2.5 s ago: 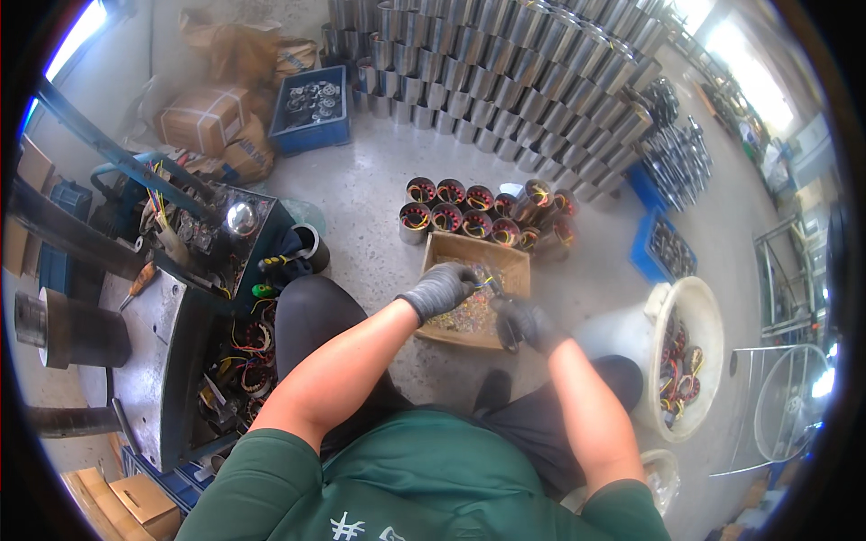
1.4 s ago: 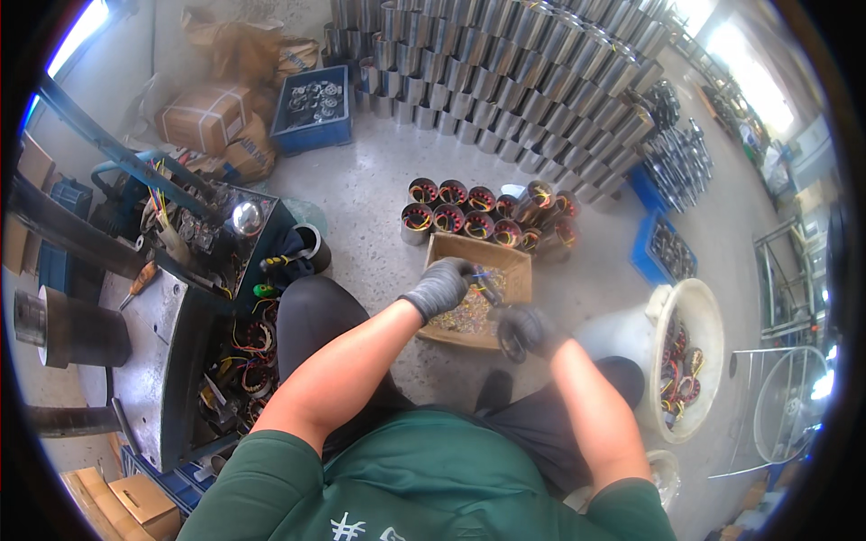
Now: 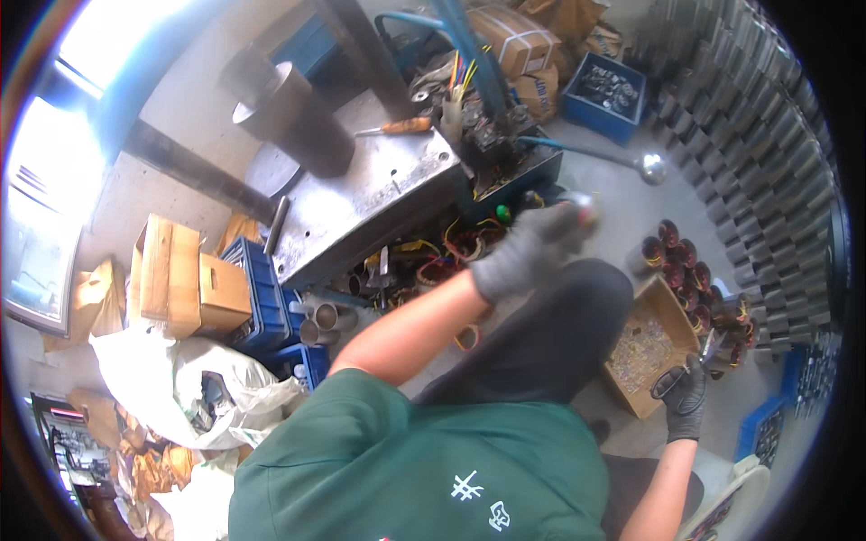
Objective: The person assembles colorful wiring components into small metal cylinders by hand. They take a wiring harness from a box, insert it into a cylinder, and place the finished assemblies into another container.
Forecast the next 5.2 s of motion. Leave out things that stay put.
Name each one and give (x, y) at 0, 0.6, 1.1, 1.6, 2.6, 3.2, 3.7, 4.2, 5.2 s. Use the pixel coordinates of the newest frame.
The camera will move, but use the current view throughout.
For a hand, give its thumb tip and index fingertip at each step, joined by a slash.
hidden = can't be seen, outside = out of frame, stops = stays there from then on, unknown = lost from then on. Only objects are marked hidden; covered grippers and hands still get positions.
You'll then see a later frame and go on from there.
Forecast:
metal scissors: (695, 365) (696, 371) hidden hidden hidden (730, 365) (717, 369) (705, 369) (703, 366)
stator with colored wires: (580, 216) (427, 365) (428, 347) (428, 347) hidden hidden hidden hidden hidden
stator with colored wires: hidden hidden hidden hidden (738, 519) (688, 370) (684, 360) (669, 361) (674, 359)
left hand: (584, 231)/(597, 224) (428, 344)/(429, 344) (483, 278)/(485, 268) (751, 314)/(753, 301) (684, 340)/(692, 332) (691, 362)/(714, 346) (687, 345)/(696, 334) (682, 329)/(683, 325) (695, 287)/(693, 287)
right hand: (693, 359)/(682, 364) (693, 367)/(685, 362) (777, 428)/(771, 421) unknown

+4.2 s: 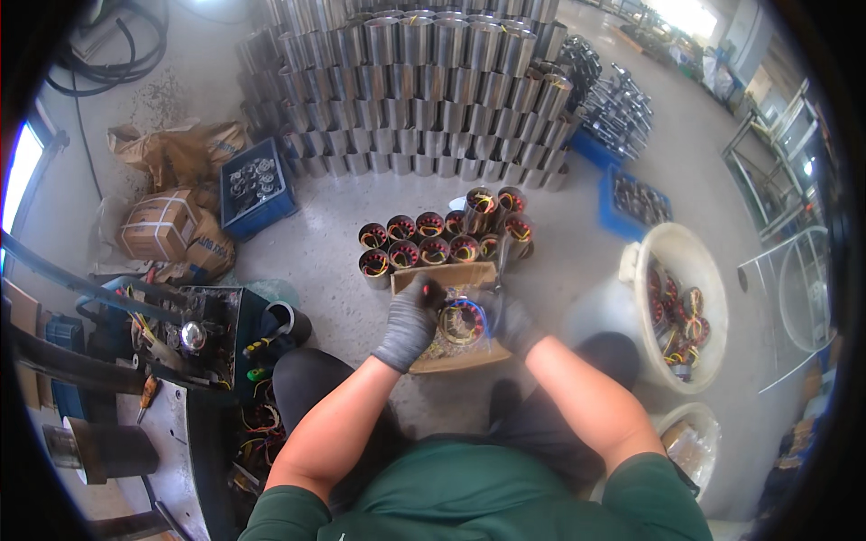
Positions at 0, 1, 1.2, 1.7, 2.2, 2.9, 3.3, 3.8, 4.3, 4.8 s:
metal scissors: (499, 284) (498, 281) (505, 281) (485, 283) (494, 279) (471, 299) (501, 277) (466, 308) (464, 323) (461, 318)
stator with colored wires: (461, 322) (464, 315) (471, 308) (466, 320) (465, 319) (452, 335) (445, 334) (426, 327) (421, 340) (419, 336)
left hand: (441, 294)/(437, 292) (407, 264)/(408, 265) (382, 254)/(387, 249) (455, 320)/(457, 290) (436, 280)/(445, 282) (453, 326)/(466, 313) (453, 300)/(456, 306) (433, 290)/(434, 294) (446, 305)/(445, 307) (442, 306)/(441, 303)
right hand: (474, 293)/(477, 287) (469, 296)/(480, 284) (482, 285)/(487, 283) (481, 285)/(471, 287) (468, 292)/(473, 283) (454, 311)/(462, 283) (478, 291)/(490, 271) (455, 322)/(452, 308) (465, 335)/(460, 332) (459, 334)/(458, 329)

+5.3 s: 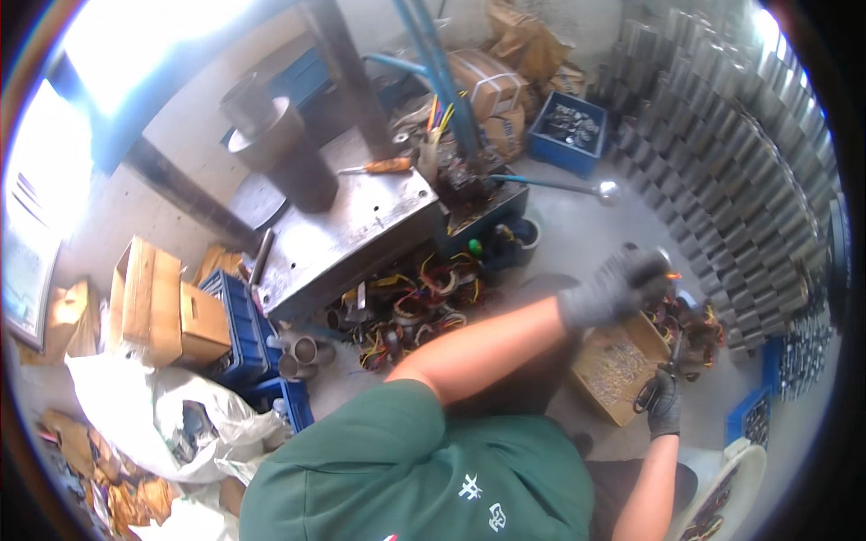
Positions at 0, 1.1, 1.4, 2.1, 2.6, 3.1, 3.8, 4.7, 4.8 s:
metal scissors: (668, 371) (771, 473) (738, 500) (767, 478) (696, 379) (692, 367) (686, 362) (697, 364) (693, 363)
stator with colored wires: hidden hidden hidden (752, 478) (690, 353) (667, 356) (665, 359) (681, 355) (678, 355)
left hand: (660, 284)/(665, 275) (430, 305)/(436, 300) (516, 238)/(521, 230) (652, 343)/(657, 336) (679, 346)/(683, 344) (665, 352)/(667, 339) (656, 351)/(663, 338) (667, 367)/(686, 347) (668, 363)/(682, 350)
right hand: (660, 371)/(659, 366) (769, 465)/(764, 468) (727, 508)/(731, 508) (756, 476)/(763, 483) (697, 367)/(700, 351) (689, 353)/(670, 348) (689, 355)/(672, 346) (692, 362)/(683, 349) (685, 361)/(678, 349)

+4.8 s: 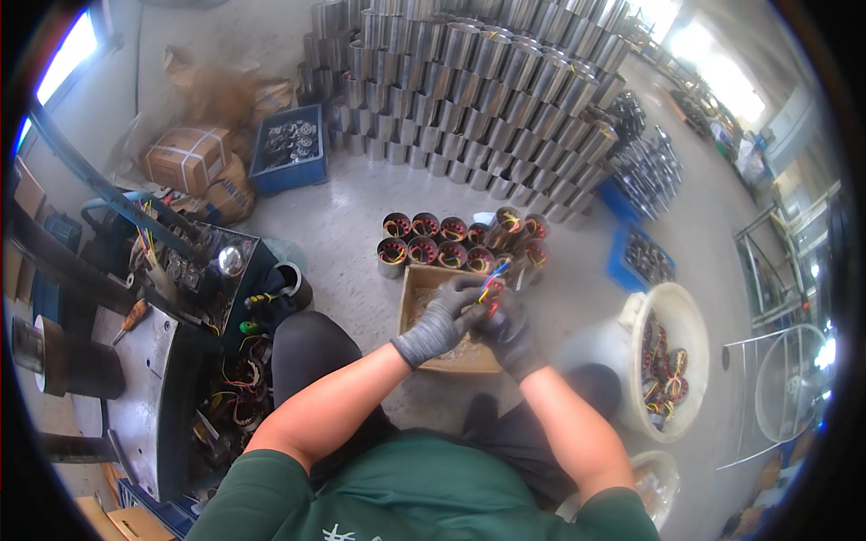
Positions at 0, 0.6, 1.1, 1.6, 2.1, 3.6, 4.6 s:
metal scissors: (513, 291) (498, 303) (480, 304) (482, 320) (488, 318) (485, 326) (481, 319)
stator with colored wires: (490, 296) (467, 310) (443, 315) (442, 305) (439, 312) (445, 312) (442, 325)
left hand: (485, 310)/(491, 288) (459, 276)/(466, 279) (456, 287)/(456, 291) (454, 288)/(454, 282) (453, 292)/(451, 294) (453, 301)/(447, 296) (442, 305)/(440, 301)
right hand: (500, 298)/(488, 288) (485, 297)/(472, 294) (475, 320)/(474, 309) (484, 325)/(480, 334) (478, 335)/(477, 316) (477, 346)/(474, 333) (468, 324)/(466, 318)

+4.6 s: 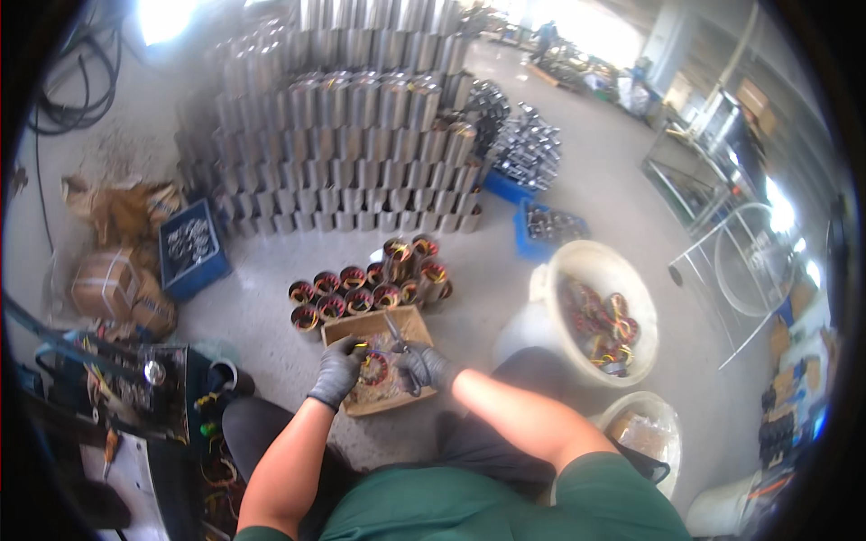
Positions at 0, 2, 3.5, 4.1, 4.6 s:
metal scissors: (403, 349) (600, 297) (422, 331) (423, 334) (414, 336)
stator with colored wires: hidden hidden (385, 332) (388, 341) (381, 349)
left hand: (364, 350)/(363, 346) (232, 449)/(229, 434) (385, 341)/(372, 320) (367, 335)/(364, 320) (373, 334)/(377, 332)
right hand: (392, 358)/(389, 353) (610, 306)/(613, 294) (398, 345)/(409, 319) (402, 336)/(411, 326) (392, 340)/(402, 335)

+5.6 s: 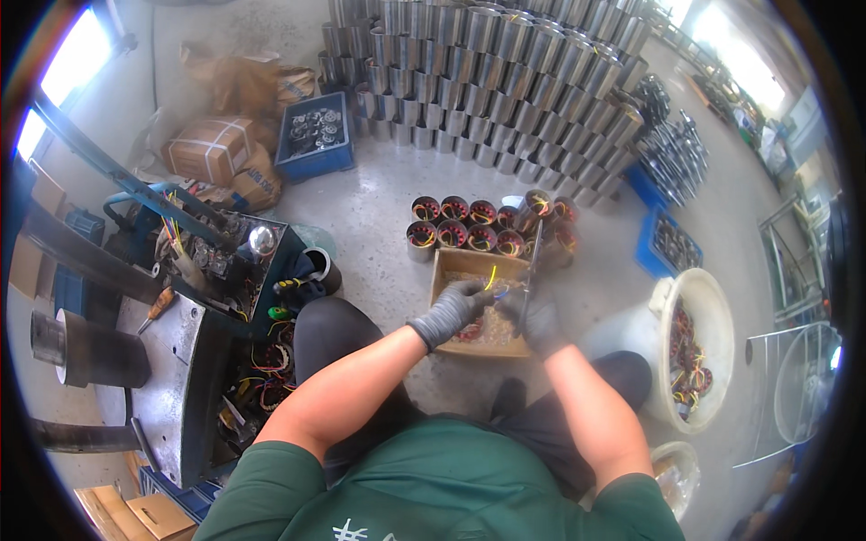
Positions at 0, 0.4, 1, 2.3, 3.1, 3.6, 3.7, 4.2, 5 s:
metal scissors: (528, 287) (526, 280) (526, 282) (490, 322) (495, 317) (501, 314) (502, 314) (505, 313) (541, 277)
stator with colored wires: (471, 323) (477, 315) (469, 309) (458, 301) (462, 314) (460, 310) (461, 310) (475, 311) (285, 307)
left hand: (495, 294)/(494, 298) (496, 309)/(492, 309) (488, 293)/(486, 291) (471, 285)/(468, 285) (478, 293)/(477, 291) (478, 296)/(477, 291) (479, 294)/(478, 289) (474, 314)/(481, 298) (292, 317)/(298, 312)
right hand: (504, 297)/(517, 277) (512, 298)/(512, 285) (512, 292)/(516, 284) (488, 335)/(484, 331) (491, 330)/(487, 324) (494, 328)/(491, 320) (497, 322)/(494, 317) (498, 322)/(498, 326) (535, 279)/(528, 273)

